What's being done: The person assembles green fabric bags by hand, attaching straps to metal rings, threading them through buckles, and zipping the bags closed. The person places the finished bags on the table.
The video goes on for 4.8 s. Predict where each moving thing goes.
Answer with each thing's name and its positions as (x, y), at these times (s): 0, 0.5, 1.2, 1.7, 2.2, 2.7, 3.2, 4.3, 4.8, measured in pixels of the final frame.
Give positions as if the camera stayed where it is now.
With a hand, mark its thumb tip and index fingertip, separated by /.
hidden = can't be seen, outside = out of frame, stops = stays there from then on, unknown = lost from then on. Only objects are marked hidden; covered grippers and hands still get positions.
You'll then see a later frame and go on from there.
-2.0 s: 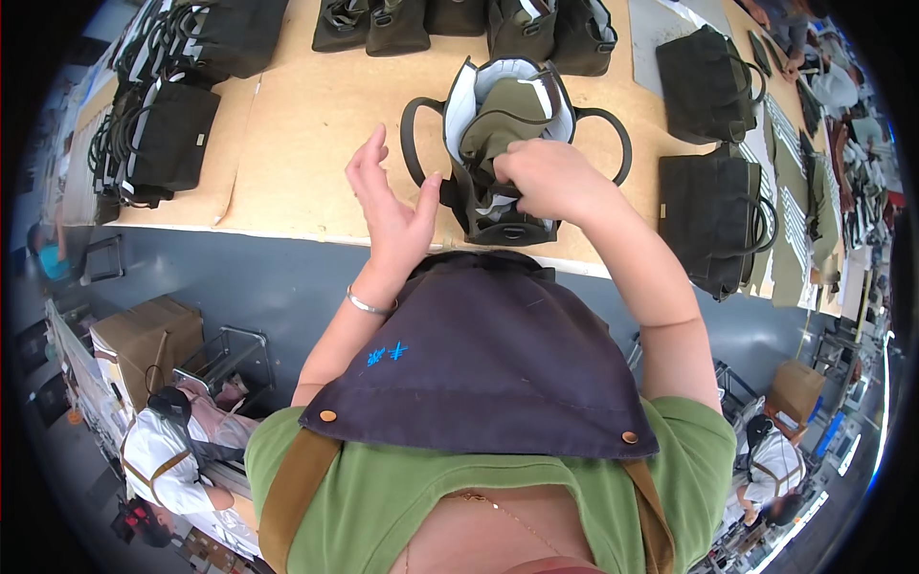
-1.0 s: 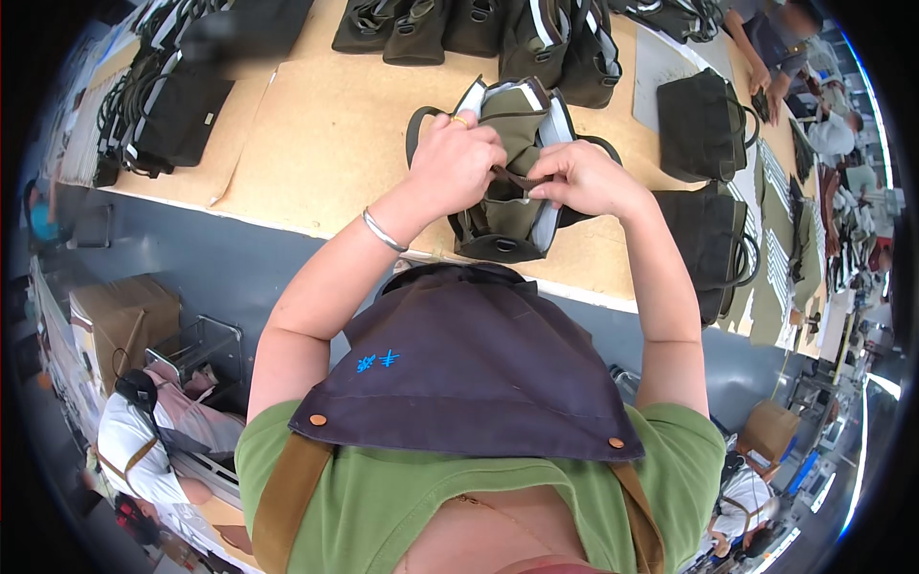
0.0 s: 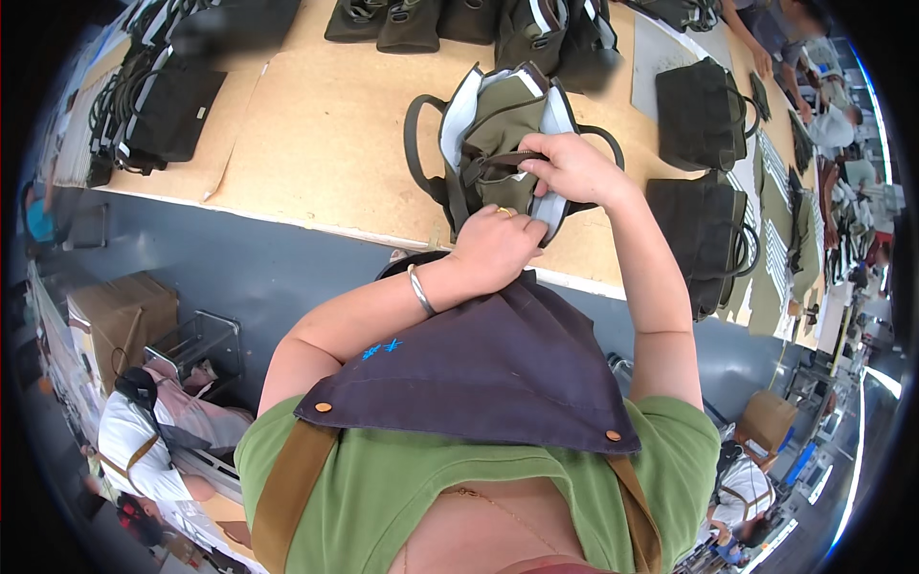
dark green fabric bag with handles: (505, 158) (472, 194) (462, 197) (463, 194) (463, 197) (462, 195) (457, 194) stops
left hand: (533, 249)/(536, 232) (483, 190)/(481, 169) (489, 183)/(473, 172) (487, 179)/(467, 174) (484, 181)/(470, 173) (485, 180)/(469, 175) (483, 181)/(465, 177) (482, 186)/(469, 174) (490, 139)/(485, 130)
right hand: (526, 167)/(527, 166) (500, 147)/(502, 150) (516, 155)/(503, 155) (523, 154)/(502, 154) (517, 154)/(500, 156) (523, 157)/(505, 163) (514, 156)/(503, 161) (505, 178)/(499, 153) (520, 155)/(528, 132)

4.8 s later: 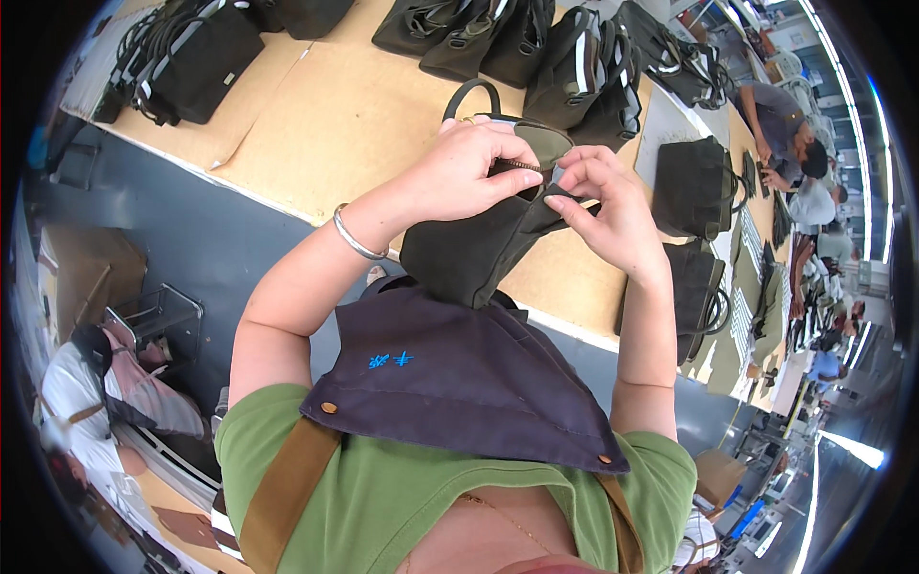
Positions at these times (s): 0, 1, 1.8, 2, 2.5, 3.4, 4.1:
dark green fabric bag with handles: (485, 222) (488, 231) (489, 233) (501, 223) (503, 215) (493, 216) (491, 202)
left hand: (531, 181)/(526, 171) (528, 194)/(531, 190) (525, 194)/(526, 185) (524, 218)/(520, 201) (537, 231)/(531, 219) (538, 235)/(526, 227) (536, 238)/(525, 230)
right hand: (552, 200)/(563, 181) (543, 207)/(557, 187) (546, 205)/(553, 160) (553, 202)/(562, 162) (558, 209)/(571, 183) (554, 216)/(561, 189) (550, 229)/(549, 183)

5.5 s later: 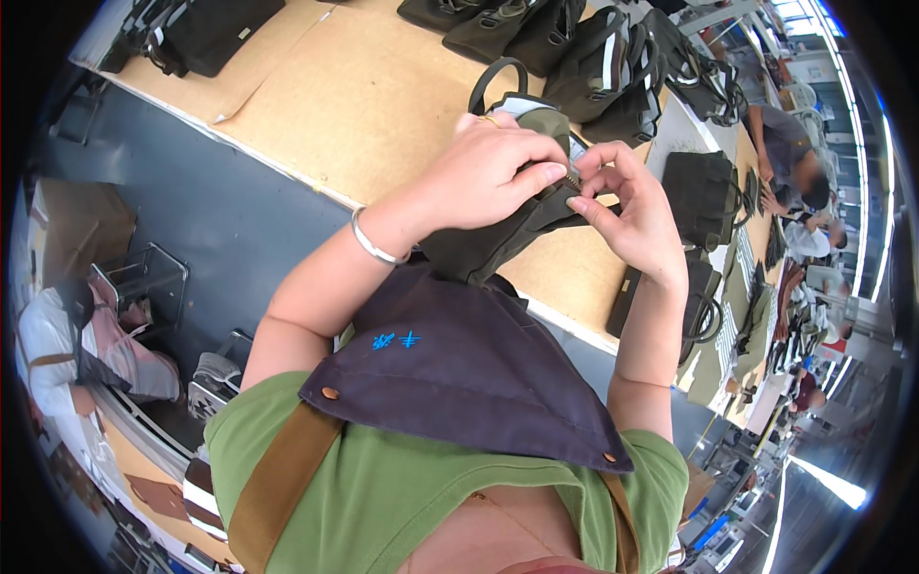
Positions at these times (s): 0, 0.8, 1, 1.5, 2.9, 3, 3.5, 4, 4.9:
dark green fabric bag with handles: (505, 204) (510, 204) (515, 192) (516, 186) (506, 170) (502, 169) (505, 169) (506, 166) (524, 201)
left hand: (555, 173)/(547, 169) (552, 172)/(546, 162) (548, 203)/(542, 185) (551, 206)/(541, 201) (511, 186)/(517, 172) (510, 196)/(517, 178) (502, 194)/(508, 179) (495, 213)/(513, 208) (506, 189)/(514, 184)
right hand: (574, 203)/(579, 165) (570, 188)/(579, 162) (573, 192)/(580, 161) (569, 194)/(578, 166) (536, 226)/(542, 206) (517, 218)/(531, 193) (543, 196)/(548, 183) (541, 210)/(548, 197) (538, 174)/(541, 168)

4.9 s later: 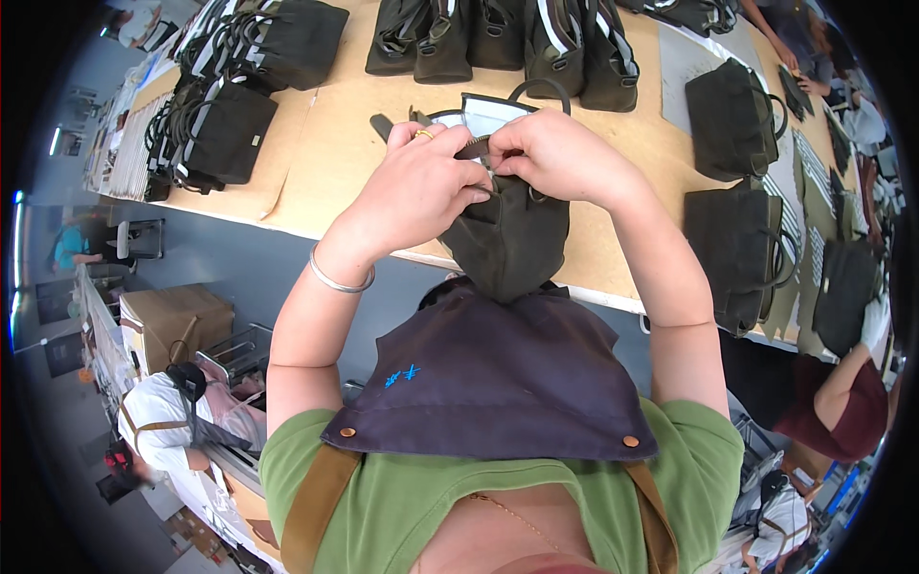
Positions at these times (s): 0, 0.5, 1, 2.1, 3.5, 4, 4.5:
left hand: (474, 200)/(480, 192) (443, 202)/(447, 194) (457, 211)/(449, 200) (466, 215)/(456, 198) (467, 201)/(458, 192) (473, 194)/(464, 187) (479, 192)/(465, 188)
right hand: (507, 172)/(507, 165) (487, 177)/(483, 173) (496, 202)/(487, 197) (514, 215)/(501, 210) (505, 210)/(508, 193) (503, 187)/(499, 184) (503, 186)/(497, 181)

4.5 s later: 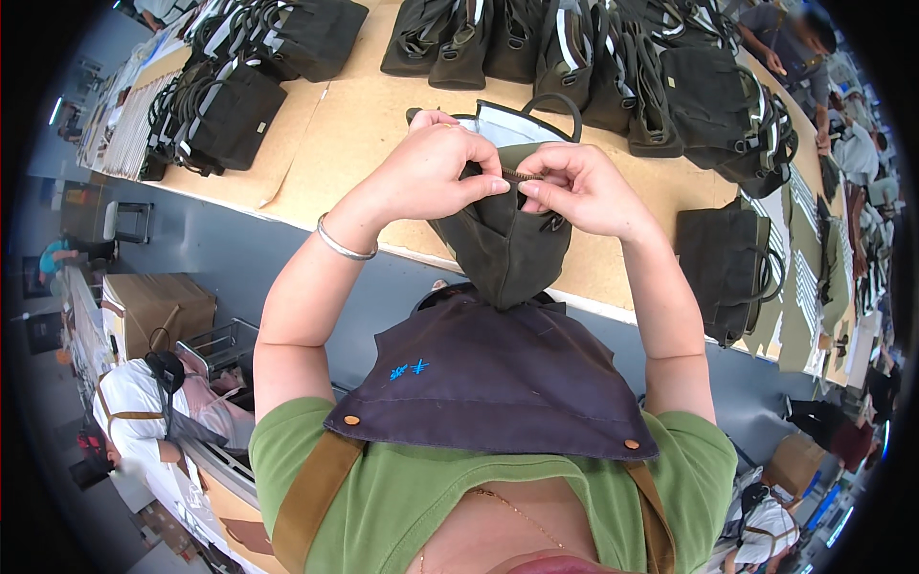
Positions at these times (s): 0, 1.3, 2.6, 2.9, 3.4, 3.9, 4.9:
dark green fabric bag with handles: (503, 205) (514, 209) (519, 210) (523, 209) (518, 208) (510, 211) (513, 218)
left hand: (500, 191)/(485, 186) (496, 199)/(496, 192) (513, 219)/(522, 203) (514, 224)/(521, 218) (510, 213)/(523, 199) (512, 202)/(522, 194) (510, 190)/(507, 187)
right hand: (522, 188)/(516, 183) (507, 221)/(515, 214) (564, 214)/(551, 212) (561, 221)/(551, 218) (566, 217)/(549, 209) (556, 215)/(542, 203) (530, 197)/(532, 193)

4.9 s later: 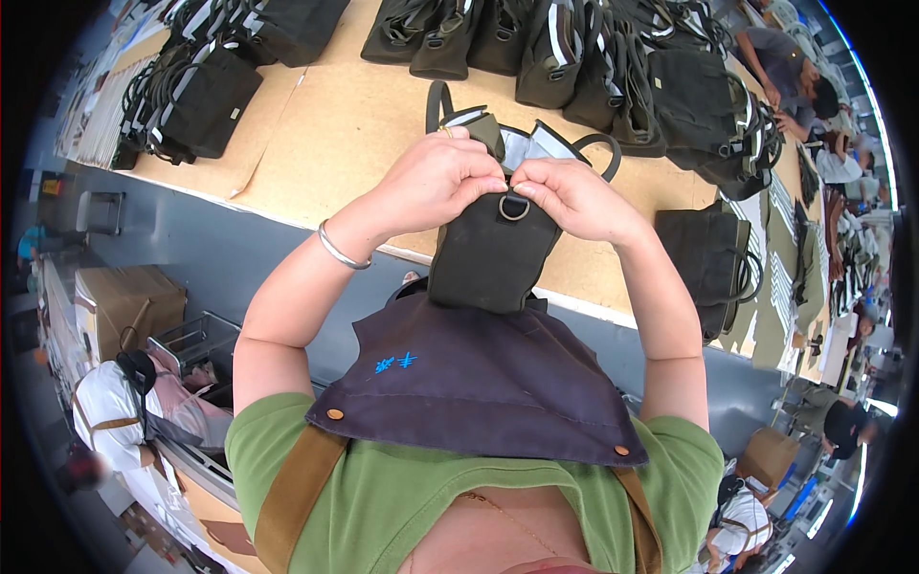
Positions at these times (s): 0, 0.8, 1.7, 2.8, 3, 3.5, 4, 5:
dark green fabric bag with handles: (498, 215) (527, 173) hidden hidden hidden hidden hidden hidden
dark green fabric bag with handles: (704, 265) (704, 265) (491, 184) (484, 168) (496, 186) (491, 196) (500, 211) (509, 214)
left hand: (497, 187)/(493, 183) (476, 131)/(480, 100) (431, 159)/(437, 164) (451, 224)/(458, 208) (472, 271)/(474, 240) (476, 218)/(482, 206) (503, 206)/(493, 193) (503, 220)/(491, 214)
right hand: (517, 194)/(518, 190) (515, 128)/(502, 91) (509, 191)/(505, 179) (496, 223)/(492, 213) (495, 225)/(504, 216) (505, 186)/(503, 188) (532, 183)/(523, 181) (539, 207)/(520, 201)

